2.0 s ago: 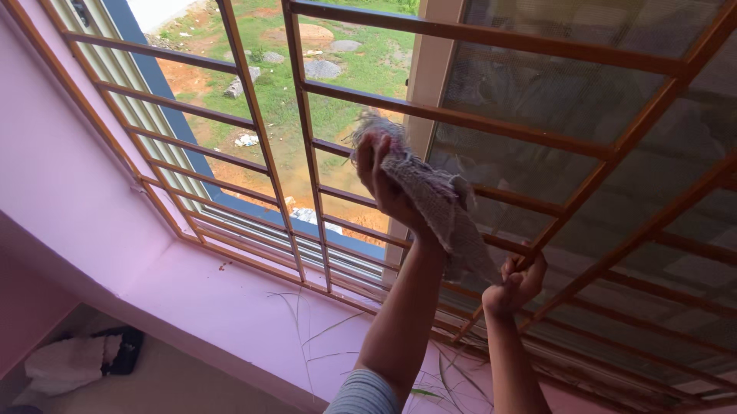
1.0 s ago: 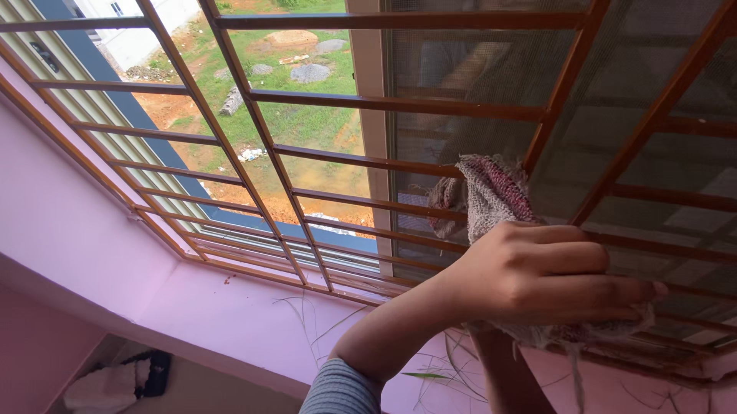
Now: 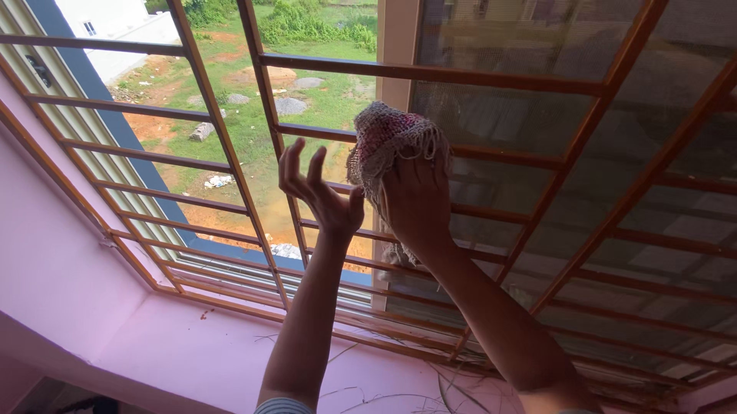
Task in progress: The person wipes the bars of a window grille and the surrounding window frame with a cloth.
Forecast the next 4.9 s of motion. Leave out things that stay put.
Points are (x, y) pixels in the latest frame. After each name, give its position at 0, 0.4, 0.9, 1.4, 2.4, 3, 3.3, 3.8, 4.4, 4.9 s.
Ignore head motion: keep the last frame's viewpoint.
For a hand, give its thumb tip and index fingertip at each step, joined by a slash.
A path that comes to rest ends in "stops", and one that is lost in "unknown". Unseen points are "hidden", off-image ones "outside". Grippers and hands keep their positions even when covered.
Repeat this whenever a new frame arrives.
frayed grey cloth with a pink stripe: (394, 140) (417, 145) (271, 111) (271, 170) (317, 202) (295, 186) (299, 256) (310, 247) (374, 287) (486, 328)
left hand: (359, 186)/(319, 145) (270, 179)/(277, 144) (249, 194)/(267, 150) (261, 246)/(282, 211) (289, 277)/(304, 271) (287, 220)/(287, 208) (284, 258)/(282, 243) (304, 250)/(292, 231) (384, 280)/(376, 251) (477, 328)/(488, 299)
right hand: (383, 185)/(386, 158) (390, 176)/(408, 141) (257, 142)/(260, 125) (239, 197)/(233, 174) (272, 278)/(278, 248) (292, 217)/(293, 210) (298, 263)/(297, 253) (322, 262)/(335, 246) (380, 319)/(390, 305) (459, 324)/(489, 309)

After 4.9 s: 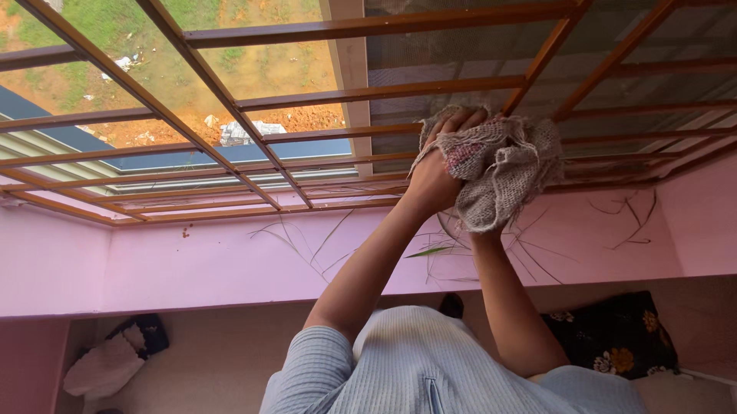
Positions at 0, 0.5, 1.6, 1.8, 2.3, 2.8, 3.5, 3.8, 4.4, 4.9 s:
frayed grey cloth with a pink stripe: (497, 163) (437, 126) (312, 126) (278, 137) (369, 127) (310, 192) (293, 164) (360, 163) (369, 194) (426, 187)
left hand: (488, 166)/(495, 132) (438, 163)/(429, 150) outside (173, 395)/(273, 319) (344, 188)/(350, 178) (321, 207)/(329, 192) (276, 181)/(290, 168) (352, 193)/(357, 179) (354, 212)/(368, 200) (417, 212)/(397, 187)
right hand: (469, 169)/(498, 142) (434, 146)/(441, 120) (313, 136)/(289, 113) (286, 147)/(265, 124) (384, 129)/(368, 110) (306, 179)/(308, 151) (290, 176)/(282, 147) (343, 164)/(345, 148) (393, 202)/(384, 187) (454, 194)/(461, 172)

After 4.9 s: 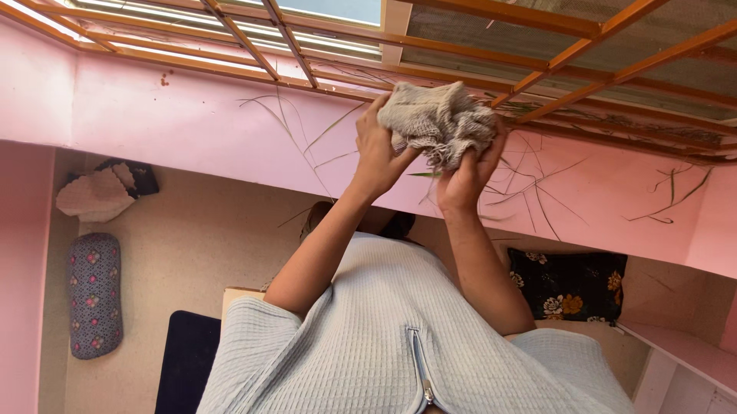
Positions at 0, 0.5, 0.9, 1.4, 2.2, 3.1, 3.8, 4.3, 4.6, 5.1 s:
frayed grey cloth with a pink stripe: (438, 121) (417, 63) (324, 35) (319, 25) (342, 51) (403, 85) (470, 134) (522, 167) (524, 175) (493, 173)
left hand: (418, 148)/(403, 112) (296, 45)/(278, 21) (315, 49)/(294, 12) (321, 42)/(292, 24) (309, 34)/(292, 22) (330, 97)/(309, 59) (454, 165)/(490, 102) (460, 111)/(489, 85) (438, 141)/(461, 147) (425, 108)/(440, 119)
right hand: (467, 140)/(485, 114) (353, 81)/(375, 28) (314, 62)/(332, 21) (316, 63)/(324, 18) (339, 83)/(357, 23) (418, 106)/(421, 89) (512, 228)/(501, 175) (563, 220)/(551, 219) (557, 196)/(561, 174) (533, 201)/(581, 151)

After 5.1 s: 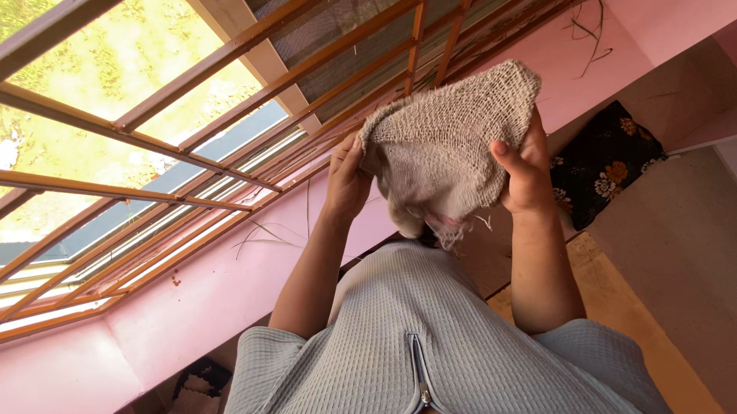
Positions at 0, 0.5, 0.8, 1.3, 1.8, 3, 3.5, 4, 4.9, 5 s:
frayed grey cloth with a pink stripe: (447, 149) (385, 163) (395, 171) (361, 138) (359, 181) (287, 128) (324, 104) (471, 46) (385, 96) (383, 96)
left hand: (365, 145)/(381, 144) (348, 139)/(343, 123) (330, 154)/(325, 174) (343, 160)/(292, 99) (337, 176)/(298, 146) (228, 178)/(197, 166) (207, 145)/(179, 122) (218, 147)/(189, 152) (204, 154)/(154, 161) (205, 155)/(155, 162)
right hand: (484, 148)/(489, 87) (411, 155)/(415, 112) (441, 152)/(455, 121) (402, 142)/(395, 124) (405, 147)/(404, 101) (263, 177)/(245, 128) (310, 133)/(292, 98) (437, 67)/(488, 48) (362, 128)/(371, 99) (362, 129)/(364, 104)

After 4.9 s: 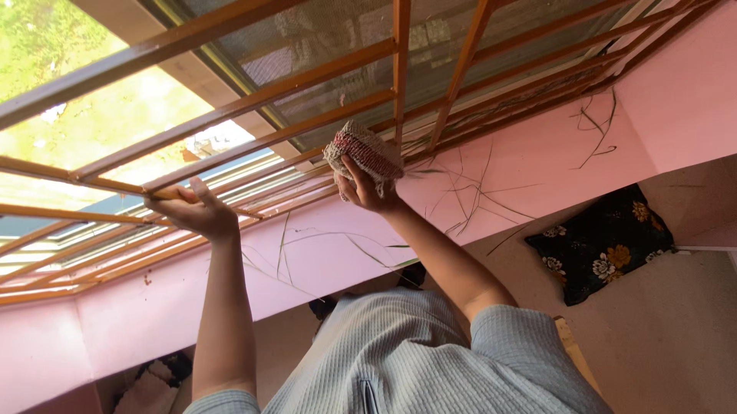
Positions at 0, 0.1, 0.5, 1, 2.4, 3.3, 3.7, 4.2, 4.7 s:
frayed grey cloth with a pink stripe: (366, 155) (368, 153) (385, 158) (273, 187) (345, 173) (237, 227) (65, 234) (63, 237) (7, 258)
left hand: (189, 181)/(143, 182) (190, 182)/(144, 183) (210, 186)/(185, 183) (211, 183)/(176, 179) (213, 194)/(171, 181) (234, 248)/(248, 234) (40, 291)/(39, 274) outside outside
right hand: (342, 178)/(349, 157) (345, 178)/(346, 159) (362, 172)/(397, 153) (248, 218)/(245, 191) (339, 178)/(338, 153) (236, 241)/(233, 217) (91, 255)/(66, 240) (55, 259)/(33, 240) (10, 277)/outside

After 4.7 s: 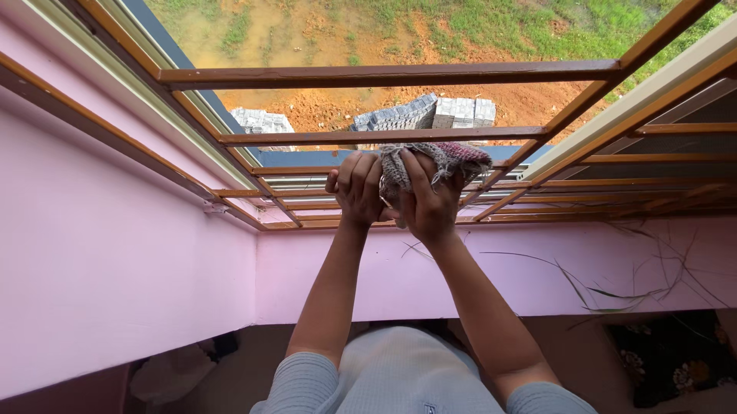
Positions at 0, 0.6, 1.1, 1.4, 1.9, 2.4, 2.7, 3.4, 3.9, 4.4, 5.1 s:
frayed grey cloth with a pink stripe: (432, 163) (423, 152) (466, 159) (567, 172) (505, 175) (704, 146) (706, 87) outside outside outside outside
left hand: (391, 206)/(379, 154) (396, 217)/(382, 154) (423, 197)/(398, 152) (442, 183)/(417, 151) (533, 192)/(510, 144) (549, 192)/(514, 159) (550, 189)/(505, 162) (550, 194)/(512, 169) (546, 192)/(512, 173) (544, 187)/(510, 178) (532, 201)/(505, 183)
right hand: (407, 183)/(408, 152) (395, 179)/(402, 147) (455, 176)/(464, 160) (568, 176)/(611, 163) (491, 180)/(528, 153) (671, 166)/outside (620, 130)/(652, 89) (661, 91)/(734, 24) (713, 48)/outside outside outside

